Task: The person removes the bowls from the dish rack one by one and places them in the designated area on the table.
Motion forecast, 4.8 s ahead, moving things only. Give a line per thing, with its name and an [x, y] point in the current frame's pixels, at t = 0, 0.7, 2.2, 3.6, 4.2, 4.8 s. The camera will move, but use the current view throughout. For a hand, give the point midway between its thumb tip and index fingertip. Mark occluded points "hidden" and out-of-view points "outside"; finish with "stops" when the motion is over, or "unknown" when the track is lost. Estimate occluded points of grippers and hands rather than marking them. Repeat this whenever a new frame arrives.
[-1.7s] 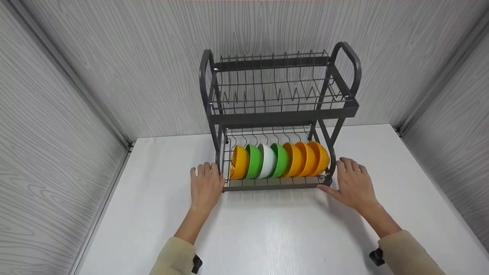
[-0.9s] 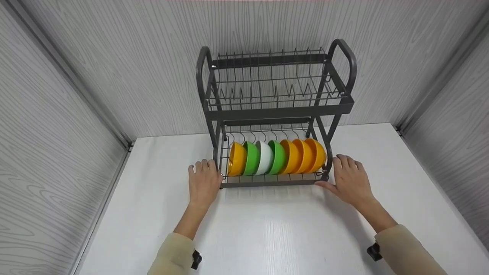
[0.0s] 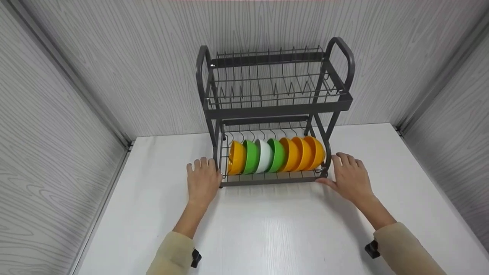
left hand: [211, 163] [215, 174] [220, 178] stops
right hand: [322, 166] [323, 165] [323, 166] [317, 155] [311, 152] [309, 151]

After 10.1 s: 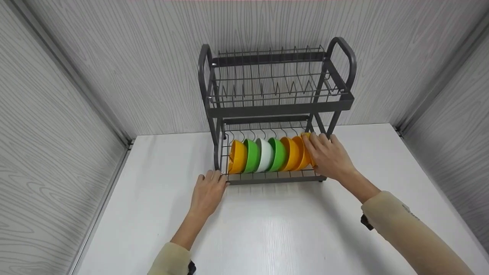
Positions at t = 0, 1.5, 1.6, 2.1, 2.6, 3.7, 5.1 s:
orange bowl: [311, 148] [310, 144] [310, 144] [314, 141] [318, 140] [322, 160] [305, 189]
left hand: [222, 177] [222, 177] [222, 177] [222, 177] [222, 177] [222, 177] [245, 187]
right hand: [304, 145] [304, 139] [304, 138] [309, 136] [313, 136] [322, 157] [305, 188]

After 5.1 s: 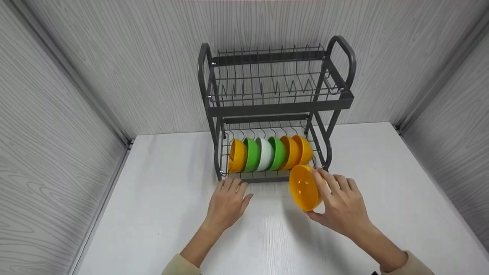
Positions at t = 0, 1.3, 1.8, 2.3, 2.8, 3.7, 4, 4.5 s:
orange bowl: [305, 188] [296, 196] [294, 199] [291, 199] [285, 200] [269, 205] [264, 207] [260, 213]
left hand: [245, 185] [280, 203] [281, 207] [277, 209] [270, 210] [257, 218] [252, 221] [248, 226]
right hand: [305, 187] [295, 196] [293, 198] [292, 198] [287, 199] [272, 202] [267, 204] [264, 209]

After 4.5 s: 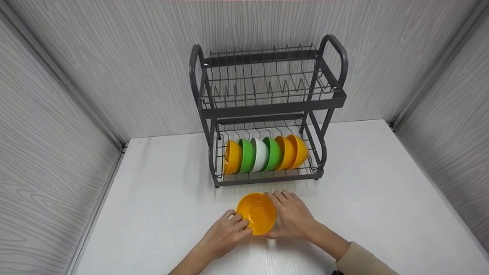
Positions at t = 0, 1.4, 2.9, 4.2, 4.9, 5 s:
left hand: [245, 228] [242, 228] [240, 226] [223, 194] [221, 182] [221, 181]

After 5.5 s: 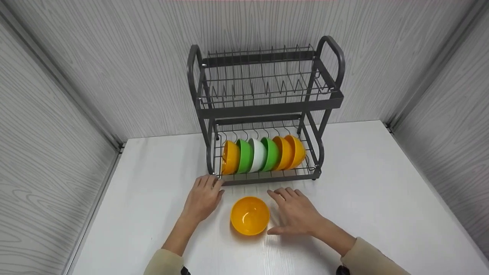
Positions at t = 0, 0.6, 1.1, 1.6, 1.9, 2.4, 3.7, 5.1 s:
right hand: [265, 207] [281, 191] [292, 176] [296, 164] [296, 157] [295, 153] [288, 149] [288, 148]

